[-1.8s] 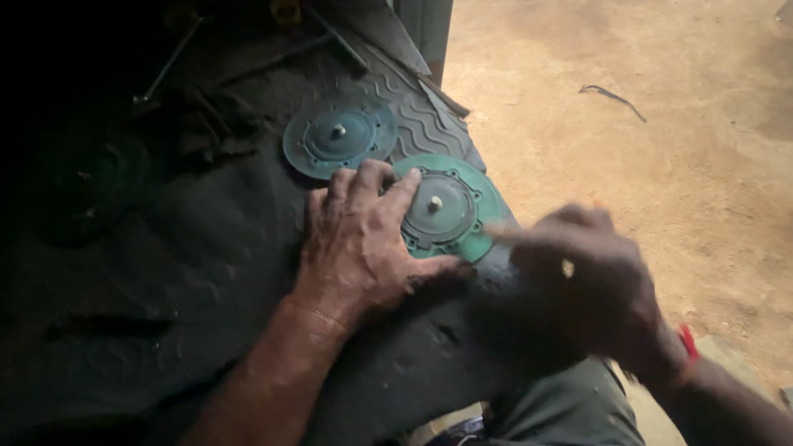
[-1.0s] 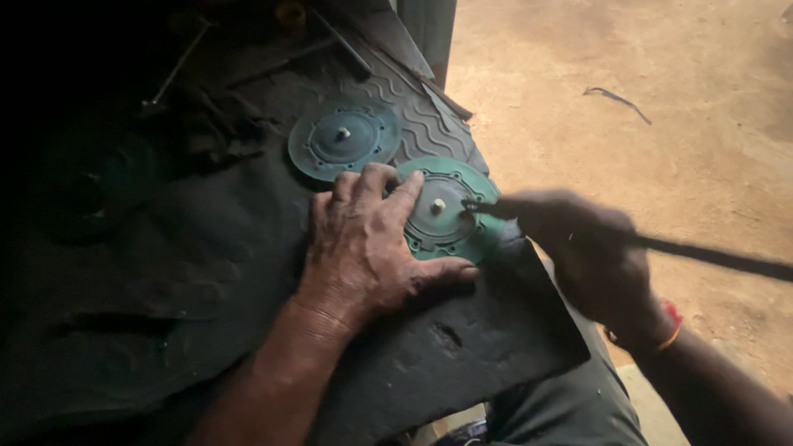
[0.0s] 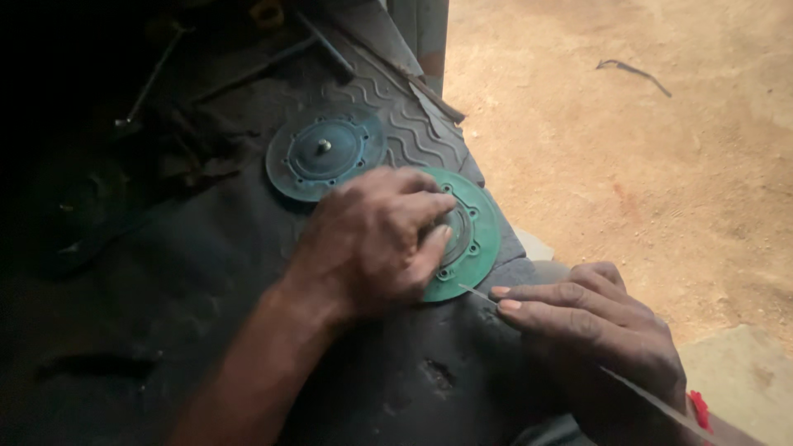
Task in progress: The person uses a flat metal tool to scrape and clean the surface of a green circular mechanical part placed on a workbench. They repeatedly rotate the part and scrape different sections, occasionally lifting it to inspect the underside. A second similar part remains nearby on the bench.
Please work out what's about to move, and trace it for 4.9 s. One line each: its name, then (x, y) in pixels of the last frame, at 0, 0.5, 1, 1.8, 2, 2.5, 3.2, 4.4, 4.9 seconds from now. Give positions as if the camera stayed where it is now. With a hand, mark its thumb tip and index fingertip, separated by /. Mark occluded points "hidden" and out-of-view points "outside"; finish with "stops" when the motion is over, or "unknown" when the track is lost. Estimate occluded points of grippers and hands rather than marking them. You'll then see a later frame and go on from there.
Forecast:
green circular plate with center bolt: (444, 233) (459, 231) (463, 232) (453, 225) (436, 231) (440, 233) (438, 238) stops
flat metal hacksaw blade: (632, 388) (633, 382) (640, 389) (650, 397) (632, 411) (608, 392) (581, 386) (588, 367) (593, 352)
left hand: (447, 230)/(453, 204) (469, 234)/(438, 235) (462, 221)/(440, 223) (451, 237)/(444, 206) (451, 270)/(446, 197) (460, 273)/(427, 210) (460, 274)/(413, 221) (460, 274)/(413, 221) (447, 277)/(415, 231)
right hand: (522, 338)/(511, 309) (519, 337)/(505, 308) (519, 339)/(508, 310) (522, 332)/(510, 307) (522, 338)/(502, 304) (500, 309)/(480, 277) (495, 304)/(470, 272) (491, 289)/(465, 257) (496, 291)/(472, 253)

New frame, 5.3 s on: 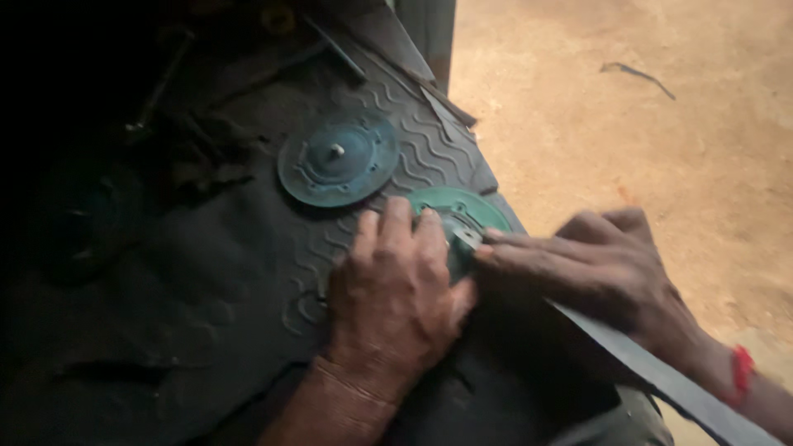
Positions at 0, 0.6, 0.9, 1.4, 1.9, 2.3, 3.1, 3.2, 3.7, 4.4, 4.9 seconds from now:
flat metal hacksaw blade: (623, 348) (622, 340) (620, 333) (613, 349) (625, 348) (618, 344) (628, 324) (624, 326) (631, 326) (618, 332) (618, 332)
right hand: (511, 286)/(485, 254) (503, 281)/(482, 256) (495, 283)/(467, 246) (496, 268)/(462, 246) (520, 292)/(498, 266) (502, 270)/(474, 249) (496, 271)/(471, 240) (494, 269)/(463, 242) (499, 273)/(473, 242) (485, 260)/(457, 240) (492, 259)/(458, 238)

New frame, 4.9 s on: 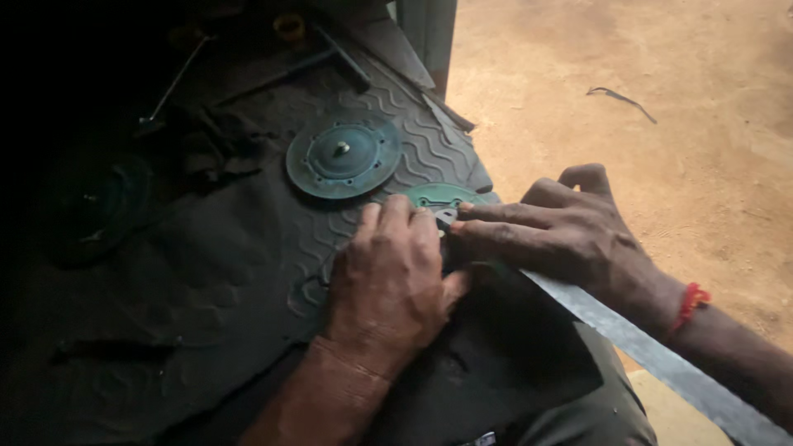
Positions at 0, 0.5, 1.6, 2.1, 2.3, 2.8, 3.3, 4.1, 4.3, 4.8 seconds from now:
flat metal hacksaw blade: (610, 325) (622, 304) (632, 318) (661, 323) (674, 326) (664, 361) (655, 371) (621, 350) (625, 353) (610, 352)
left hand: (467, 281)/(428, 235) (480, 277)/(428, 240) (475, 280)/(426, 234) (483, 278)/(434, 231) (464, 289)/(425, 205) (473, 276)/(436, 234) (459, 276)/(437, 234) (466, 295)/(428, 226) (474, 295)/(425, 232) (467, 293)/(435, 224)
right hand: (492, 257)/(461, 236) (520, 237)/(509, 203) (513, 283)/(490, 249) (532, 219)/(507, 191) (551, 287)/(536, 250) (547, 306)/(537, 278) (542, 323)/(521, 280) (512, 289)/(489, 254) (532, 308)/(514, 266) (520, 293)/(498, 256)

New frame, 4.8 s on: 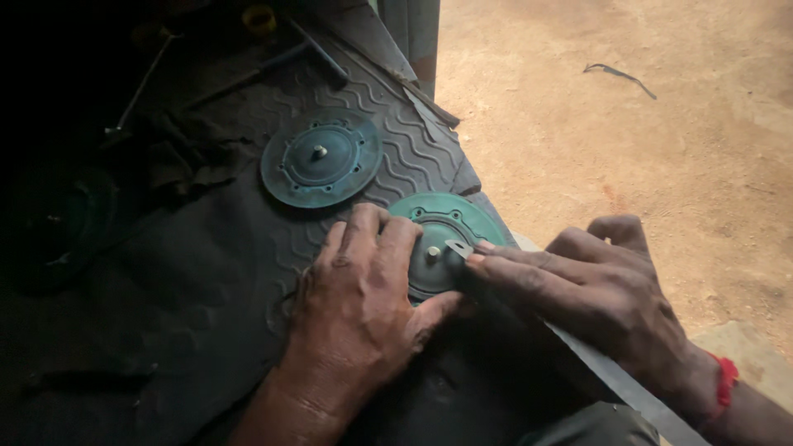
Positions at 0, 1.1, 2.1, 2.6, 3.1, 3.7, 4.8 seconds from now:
flat metal hacksaw blade: (607, 372) (609, 336) (696, 253) (688, 323) (702, 340) (720, 304) (713, 346)
left hand: (454, 306)/(418, 232) (454, 309)/(409, 237) (448, 318)/(427, 213) (447, 313)/(419, 213) (444, 304)/(431, 205) (456, 256)/(422, 254) (466, 320)/(420, 224)
right hand: (510, 304)/(486, 266) (488, 278)/(460, 252) (542, 247)/(534, 229) (517, 272)/(510, 252) (560, 274)/(553, 240) (575, 253)/(564, 226) (565, 289)/(558, 258)

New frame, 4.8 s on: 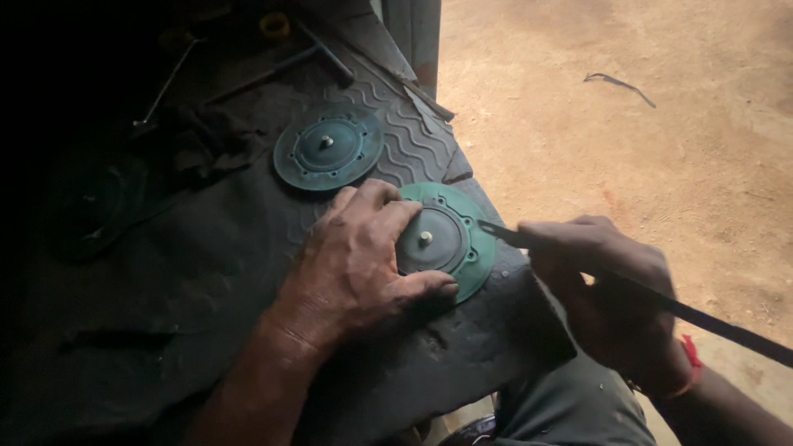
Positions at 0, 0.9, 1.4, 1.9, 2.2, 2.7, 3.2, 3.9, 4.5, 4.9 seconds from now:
flat metal hacksaw blade: (660, 301) (603, 281) (613, 299) (609, 293) (606, 240) (592, 224) (689, 257) (651, 266) (658, 216) (631, 226)
left hand: (451, 287)/(413, 205) (429, 279)/(407, 226) (433, 280)/(405, 227) (434, 282)/(404, 230) (433, 279)/(406, 228) (433, 279)/(408, 228) (432, 286)/(424, 209) (425, 246)/(429, 234) (436, 241)/(412, 241) (447, 289)/(407, 211)
right hand: (538, 259)/(531, 230) (475, 240)/(460, 218) (498, 255)/(480, 224) (490, 254)/(478, 223) (475, 231)/(461, 208) (462, 225)/(447, 204) (555, 251)/(543, 231) (511, 243)/(494, 228) (527, 211)/(520, 192) (488, 223)/(476, 205)

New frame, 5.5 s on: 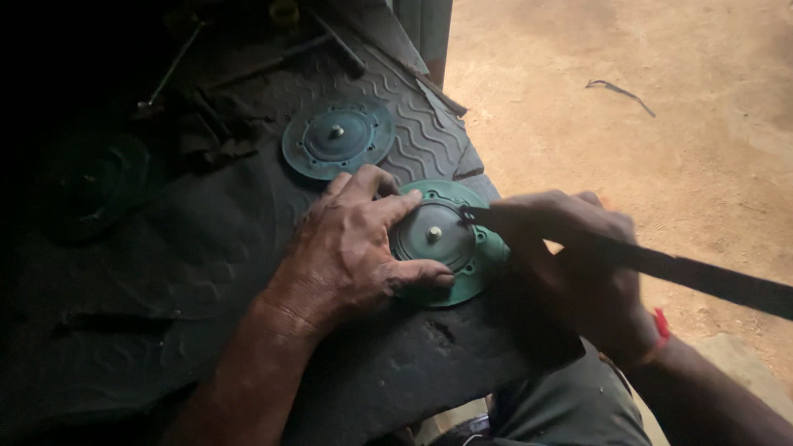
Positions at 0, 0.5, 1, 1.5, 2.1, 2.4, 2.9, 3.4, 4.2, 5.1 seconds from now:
green circular plate with center bolt: (434, 237) (436, 238) (440, 239) (433, 243) (438, 241) (438, 244) (469, 273) (470, 272) (465, 276) (472, 268)
flat metal hacksaw blade: (647, 260) (632, 199) (628, 224) (656, 291) (619, 203) (626, 233) (670, 283) (637, 239) (646, 219) (712, 339)
left hand: (446, 286)/(415, 193) (445, 287)/(418, 191) (443, 280)/(419, 185) (458, 309)/(384, 213) (466, 312)/(392, 215) (426, 317)/(399, 209) (477, 333)/(392, 224) (461, 336)/(402, 221) (454, 339)/(403, 218) (452, 324)/(407, 205)
right hand: (502, 230)/(492, 213) (488, 213)/(477, 195) (478, 221)/(471, 203) (508, 255)/(503, 232) (469, 207)/(461, 186) (477, 225)/(466, 202) (540, 263)/(532, 240) (508, 255)/(507, 222) (510, 239)/(499, 218) (576, 290)/(574, 265)

